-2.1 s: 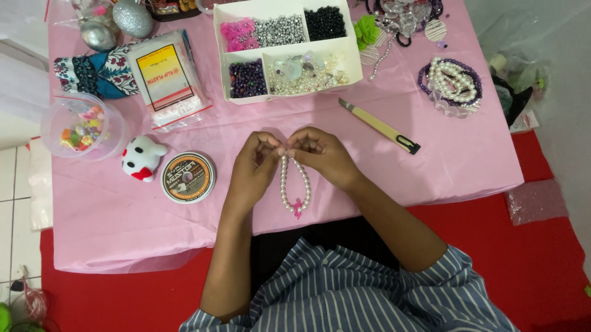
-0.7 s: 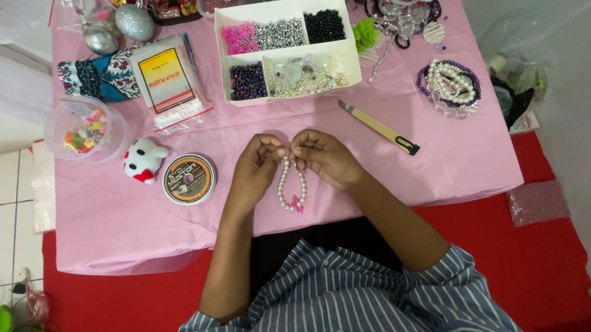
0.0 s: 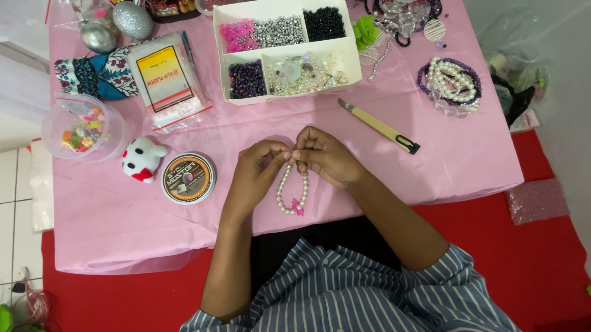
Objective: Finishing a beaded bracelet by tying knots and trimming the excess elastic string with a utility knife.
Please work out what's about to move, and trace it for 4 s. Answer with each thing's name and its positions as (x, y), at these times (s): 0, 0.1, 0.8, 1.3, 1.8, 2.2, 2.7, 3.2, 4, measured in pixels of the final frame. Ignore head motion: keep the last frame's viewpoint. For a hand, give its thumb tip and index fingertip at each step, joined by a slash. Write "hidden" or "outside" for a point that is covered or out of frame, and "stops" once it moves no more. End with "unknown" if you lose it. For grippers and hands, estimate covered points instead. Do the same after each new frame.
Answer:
white pearl bracelet with pink charm: (292, 189) (292, 189) (291, 186) (297, 182) (294, 186) (295, 190) (297, 178) (296, 184) (297, 196)
left hand: (288, 154)/(289, 152) (288, 152)/(286, 152) (282, 145)/(280, 145) (284, 145)/(284, 143) (281, 147)/(282, 145) (289, 156)/(290, 153) (291, 156)/(289, 140) (290, 150)/(284, 144) (288, 160)/(285, 154)
right hand: (297, 153)/(301, 148) (297, 153)/(298, 148) (288, 157)/(286, 153) (299, 146)/(294, 142) (298, 145)/(296, 148) (295, 152)/(292, 156) (309, 136)/(305, 139) (303, 146)/(305, 135) (295, 158)/(297, 153)

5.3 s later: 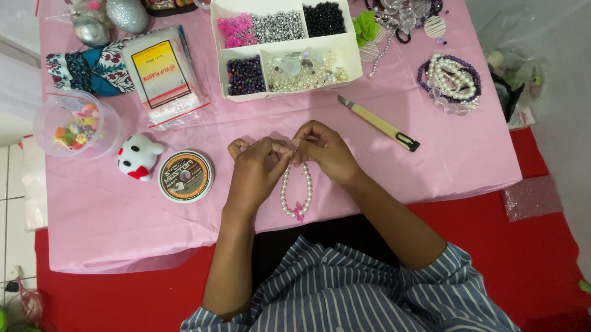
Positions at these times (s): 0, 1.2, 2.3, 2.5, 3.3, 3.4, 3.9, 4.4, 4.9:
left hand: (291, 156)/(284, 155) (282, 152)/(279, 149) (289, 157)/(287, 153) (285, 156)/(284, 152) (286, 155)/(286, 154) (288, 155)/(285, 149) (285, 150)/(288, 143) (284, 151)/(287, 146) (285, 150)/(282, 142)
right hand: (298, 144)/(296, 141) (288, 156)/(289, 150) (296, 151)/(293, 151) (296, 151)/(292, 150) (293, 154)/(293, 150) (293, 154)/(293, 151) (295, 152)/(293, 149) (298, 149)/(295, 150) (298, 148)/(297, 147)

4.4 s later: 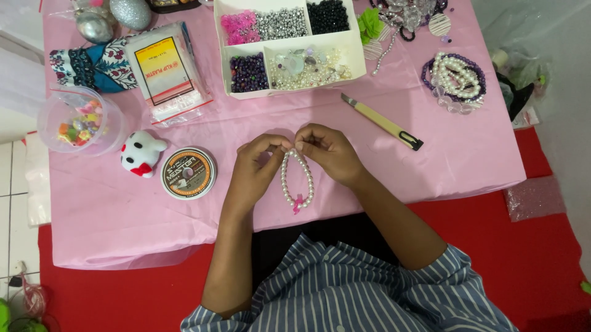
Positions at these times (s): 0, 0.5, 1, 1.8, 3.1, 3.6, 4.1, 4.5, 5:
white pearl bracelet with pink charm: (297, 180) (297, 179) (296, 181) (297, 187) (296, 185) (295, 191) stops
left hand: (286, 148)/(289, 143) (287, 147)/(284, 139) (285, 153)/(287, 147) (291, 160)/(295, 159) (291, 161)/(290, 161) (291, 162)/(289, 152) (289, 164)/(291, 165) (283, 156)/(289, 157) (288, 164)/(291, 161)
right hand: (300, 146)/(297, 147) (300, 145)/(299, 144) (296, 150)/(294, 148) (297, 157)/(296, 154) stops

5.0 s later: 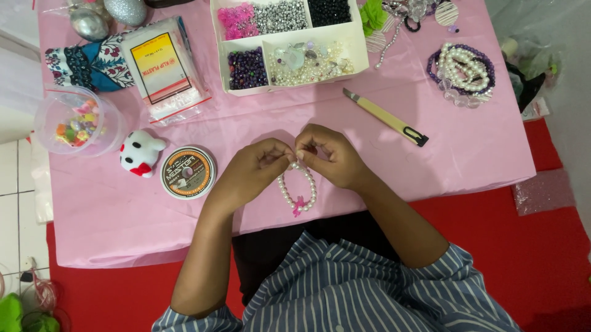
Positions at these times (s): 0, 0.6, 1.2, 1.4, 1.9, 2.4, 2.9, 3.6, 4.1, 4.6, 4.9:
left hand: (289, 160)/(292, 157) (284, 155)/(293, 156) (284, 153)/(295, 156) (287, 157)/(298, 157) (284, 153)/(296, 160) (291, 159)/(298, 167) (290, 161)/(299, 167) (292, 168)/(283, 168) (285, 170)/(285, 168) (291, 159)/(289, 150) (289, 156)/(288, 153)
right hand: (300, 156)/(300, 155) (297, 161)/(296, 157) (296, 164)/(295, 161) (296, 166)/(294, 161) (296, 166)/(295, 164) (295, 167)/(293, 161) (295, 168)/(293, 164) (297, 168)/(298, 164) (299, 166)/(298, 162) (296, 162)/(297, 157) (296, 162)/(297, 157)

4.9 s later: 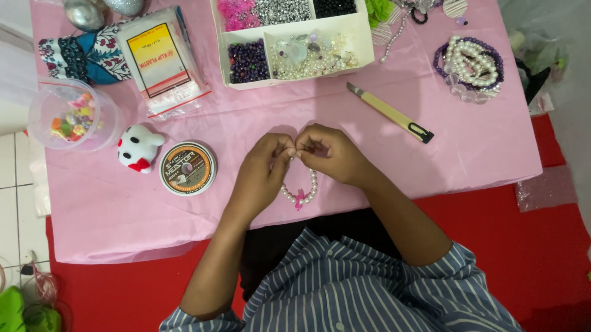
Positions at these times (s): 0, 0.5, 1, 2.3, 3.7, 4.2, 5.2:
left hand: (291, 150)/(289, 147) (287, 147)/(288, 149) (294, 154)/(297, 144) (284, 136)/(290, 159) (298, 157)/(295, 150) (282, 139)/(283, 137) (288, 138)/(292, 136)
right hand: (298, 157)/(299, 151) (302, 151)/(300, 150) (304, 148)/(303, 148) (299, 162)/(298, 159) (304, 153)/(304, 153) (304, 139)/(301, 130) (295, 149)/(295, 140)

